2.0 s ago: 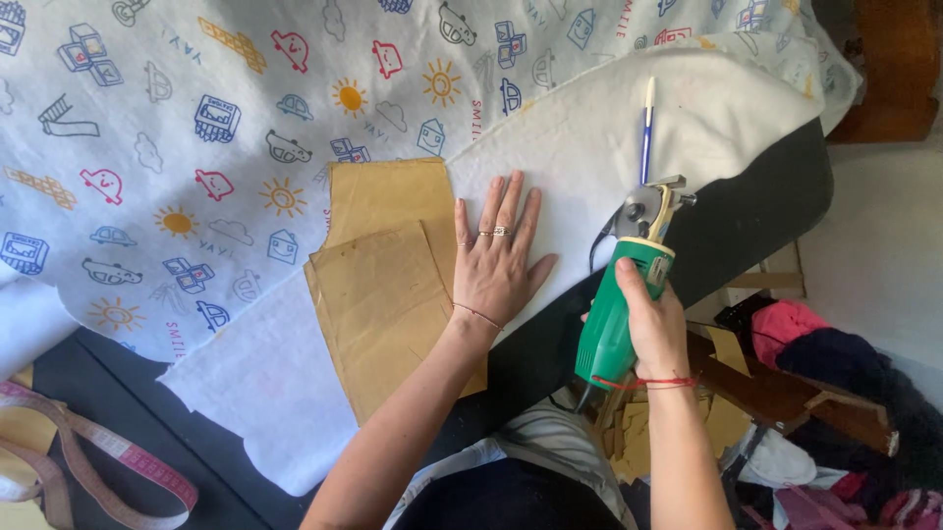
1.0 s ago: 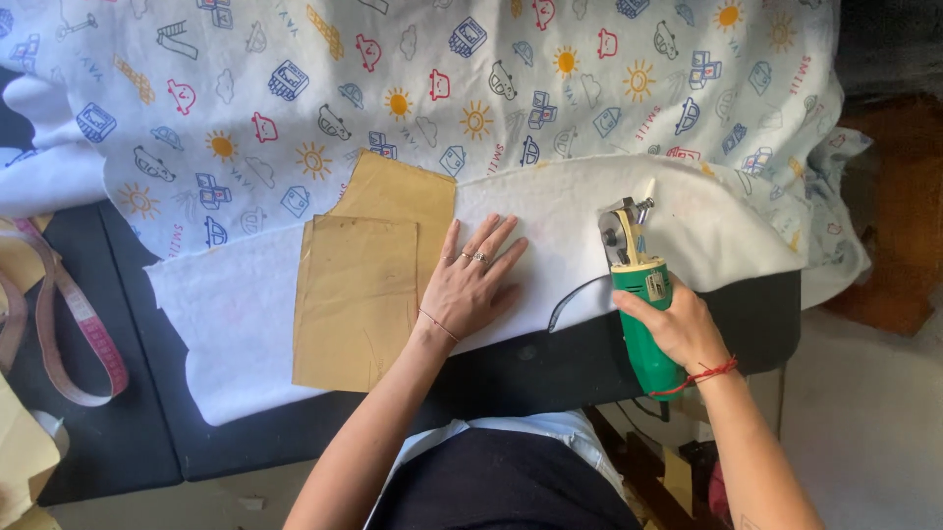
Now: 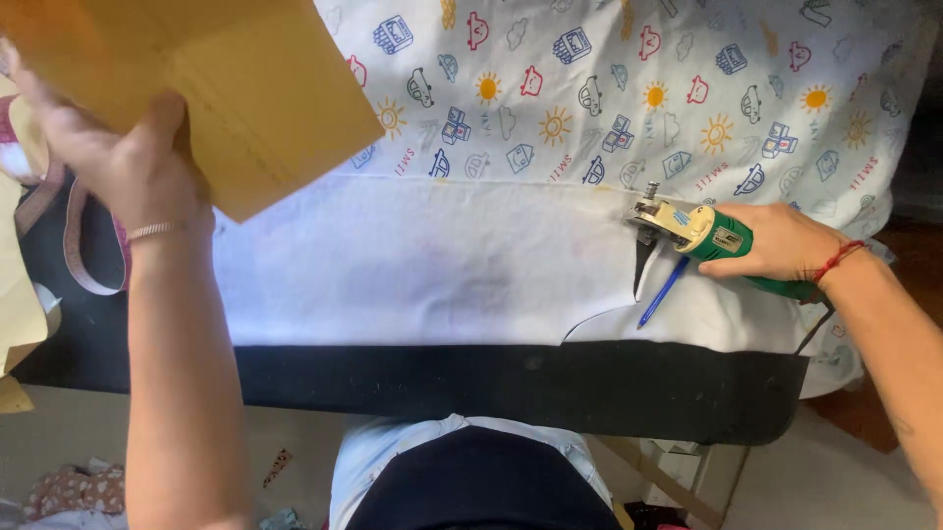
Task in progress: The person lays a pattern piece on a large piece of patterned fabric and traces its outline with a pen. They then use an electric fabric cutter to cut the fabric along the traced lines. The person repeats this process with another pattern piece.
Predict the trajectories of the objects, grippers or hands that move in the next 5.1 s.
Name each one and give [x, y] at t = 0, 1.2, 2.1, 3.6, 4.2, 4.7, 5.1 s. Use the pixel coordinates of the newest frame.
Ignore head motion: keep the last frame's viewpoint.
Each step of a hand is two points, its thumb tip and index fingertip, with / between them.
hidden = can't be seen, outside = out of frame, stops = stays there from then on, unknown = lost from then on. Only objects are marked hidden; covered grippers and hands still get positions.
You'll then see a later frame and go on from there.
green electric fabric cutter: [719, 240] [607, 198] [493, 179] [313, 229] [638, 389] [644, 353] [646, 358]
brown paper pattern piece: [206, 81] [302, 61] stops
left hand: [172, 107]/[8, 37] [431, 259]/[442, 241] [417, 264]/[434, 257] [426, 263]/[437, 266] [212, 369]/[188, 347] [208, 372]/[202, 345] [533, 378]/[551, 338]
right hand: [704, 272]/[704, 237] [586, 223]/[585, 176] [519, 207]/[498, 171] [329, 278]/[318, 216] [653, 429]/[643, 385] [662, 393]/[646, 349] [661, 397]/[647, 352]

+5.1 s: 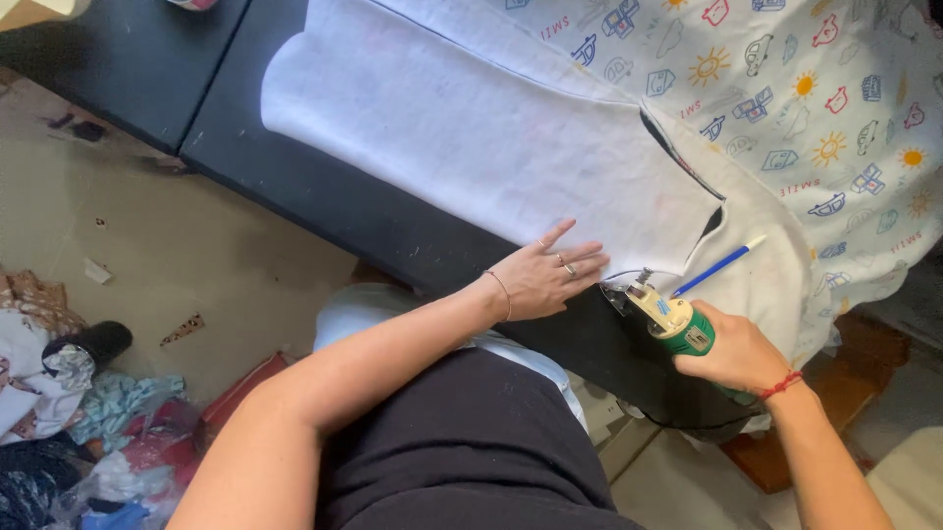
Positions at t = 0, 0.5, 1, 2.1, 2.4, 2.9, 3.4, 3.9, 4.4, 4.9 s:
green electric fabric cutter: [679, 327] [666, 308] [627, 282] [502, 204] [453, 176] [364, 124] [329, 188] [258, 180] [268, 98] [276, 74]
long thin white fabric scrap: hidden hidden hidden hidden [513, 262] [474, 227] [405, 187] [379, 192] [396, 193] [274, 156]
left hand: [565, 308]/[604, 276] [503, 271]/[521, 265] [290, 147]/[285, 115] [272, 139]/[307, 134] [262, 143]/[305, 135] [265, 134]/[282, 128] [222, 80]/[218, 92] [219, 78]/[216, 87] [214, 77]/[209, 91] [158, 106]/[153, 105]
right hand: [683, 364]/[678, 324] [669, 341]/[659, 293] [631, 318]/[637, 282] [480, 249]/[509, 200] [431, 215]/[466, 173] [347, 169]/[391, 129] [279, 201]/[346, 186] [204, 152]/[273, 185] [212, 61]/[284, 110] [219, 38]/[287, 84]

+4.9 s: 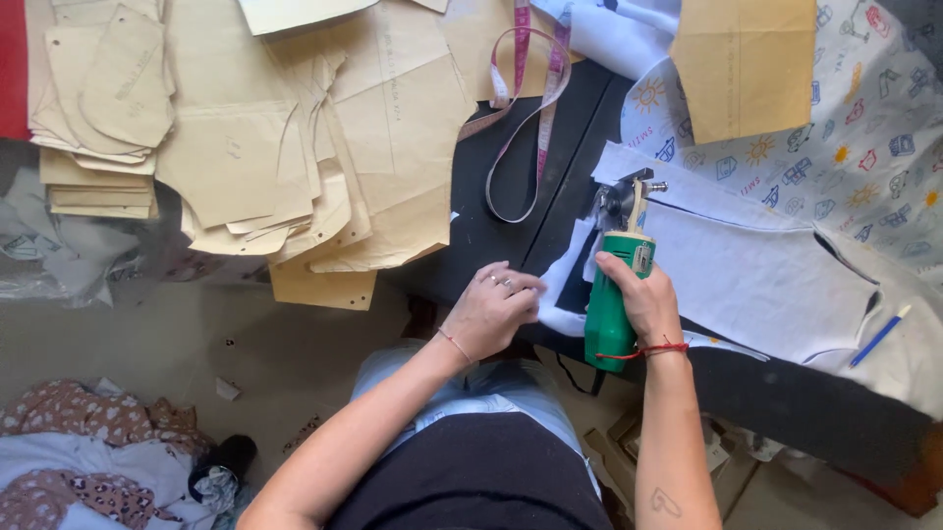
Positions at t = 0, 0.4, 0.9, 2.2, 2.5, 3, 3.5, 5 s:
green electric fabric cutter: [619, 272] [565, 380] [585, 393] outside outside hidden hidden hidden
long thin white fabric scrap: [560, 312] [354, 343] outside hidden hidden hidden hidden hidden
short white fabric scrap: [670, 180] [670, 180] [670, 180] [735, 206] [685, 235] [454, 339] [58, 267] hidden
left hand: [546, 310]/[533, 307] [266, 364]/[272, 359] outside [749, 238]/[730, 215] [694, 266]/[676, 263] [400, 328]/[407, 357] outside unknown
right hand: [587, 257]/[605, 270] [617, 359]/[623, 321] [640, 339]/[613, 329] [879, 416]/[916, 447] [855, 407]/[910, 443] [779, 293]/[805, 277] [632, 255]/[646, 227] unknown

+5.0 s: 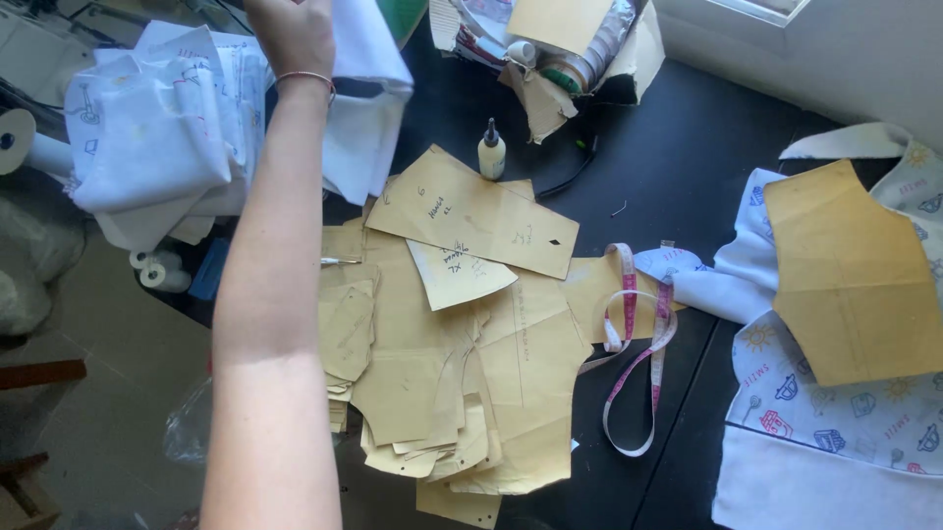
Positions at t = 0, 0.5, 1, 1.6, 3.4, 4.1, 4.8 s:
white fabric trouser panel: [825, 489] [825, 489] [854, 506] [876, 506] [938, 510] stops
second white fabric trouser panel: hidden [578, 332] outside outside outside outside outside

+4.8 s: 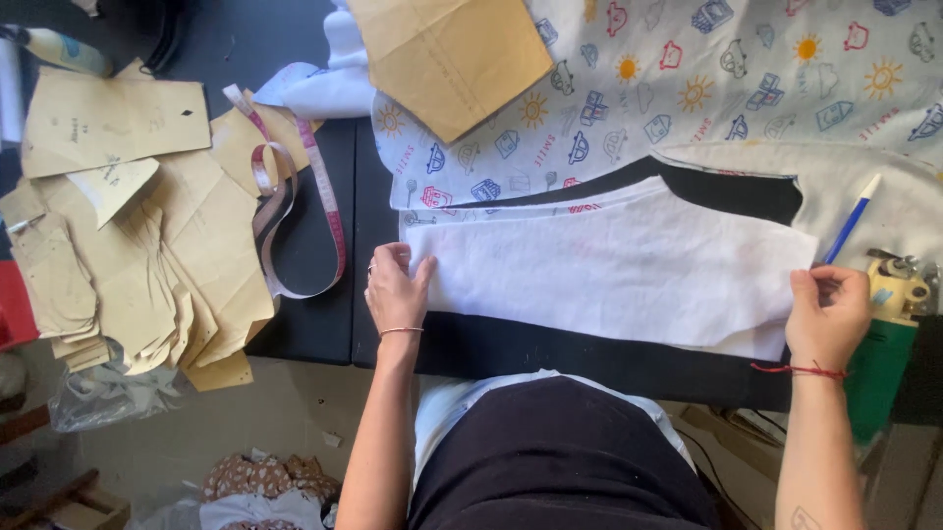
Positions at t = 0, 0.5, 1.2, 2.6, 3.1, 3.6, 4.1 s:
brown paper pattern piece: [449, 53] [449, 53] [449, 53] [449, 53] [436, 8] outside outside
white fabric trouser panel: [604, 206] [603, 260] [655, 271] outside outside hidden hidden
second white fabric trouser panel: [611, 268] [616, 257] [663, 272] outside outside hidden hidden
left hand: [430, 262]/[405, 255] [426, 252]/[398, 240] [547, 282]/[559, 269] outside [191, 270]/[188, 250] [422, 405]/[443, 400] outside/[579, 529]
right hand: [803, 272]/[817, 275] [786, 262]/[820, 252] [714, 278]/[732, 277] [277, 255]/[301, 221] [450, 107]/[464, 106] outside outside

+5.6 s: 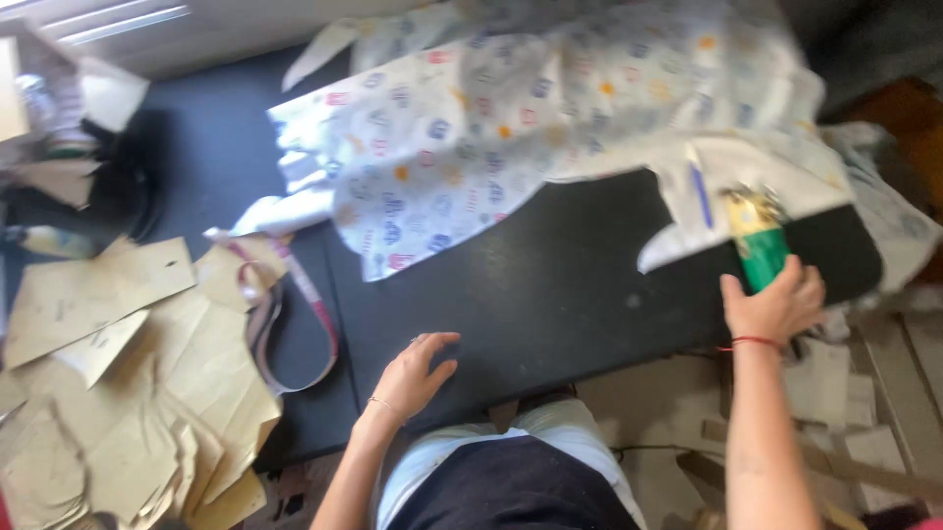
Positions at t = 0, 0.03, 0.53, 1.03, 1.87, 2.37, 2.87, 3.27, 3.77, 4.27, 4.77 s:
green electric fabric cutter: [759, 243] [756, 241] [643, 302] [627, 316] stops
blue pen with white cap: [700, 188] [700, 188] [700, 188] [698, 173] [918, 217] [870, 145] [821, 72] [607, 40] [624, 14] [701, 111] [787, 219]
large white patterned fabric: [545, 118] [545, 118] [545, 118] [534, 105] [558, 139] [545, 201] [541, 169] [532, 169] [515, 175] [552, 223] [545, 181]
left hand: [452, 367]/[457, 340] [444, 361]/[449, 334] [381, 283]/[355, 274] [392, 236]/[374, 248] [376, 290]/[389, 285] [358, 437]/[383, 414] [343, 271]/[356, 263] [346, 168]/[316, 149] [312, 121]/[296, 124] [328, 186]/[316, 163] [382, 307]/[371, 319]
right hand: [729, 282]/[788, 261] [728, 274]/[786, 250] [646, 325]/[663, 287] [700, 199]/[707, 176] [893, 190]/[902, 211] unknown

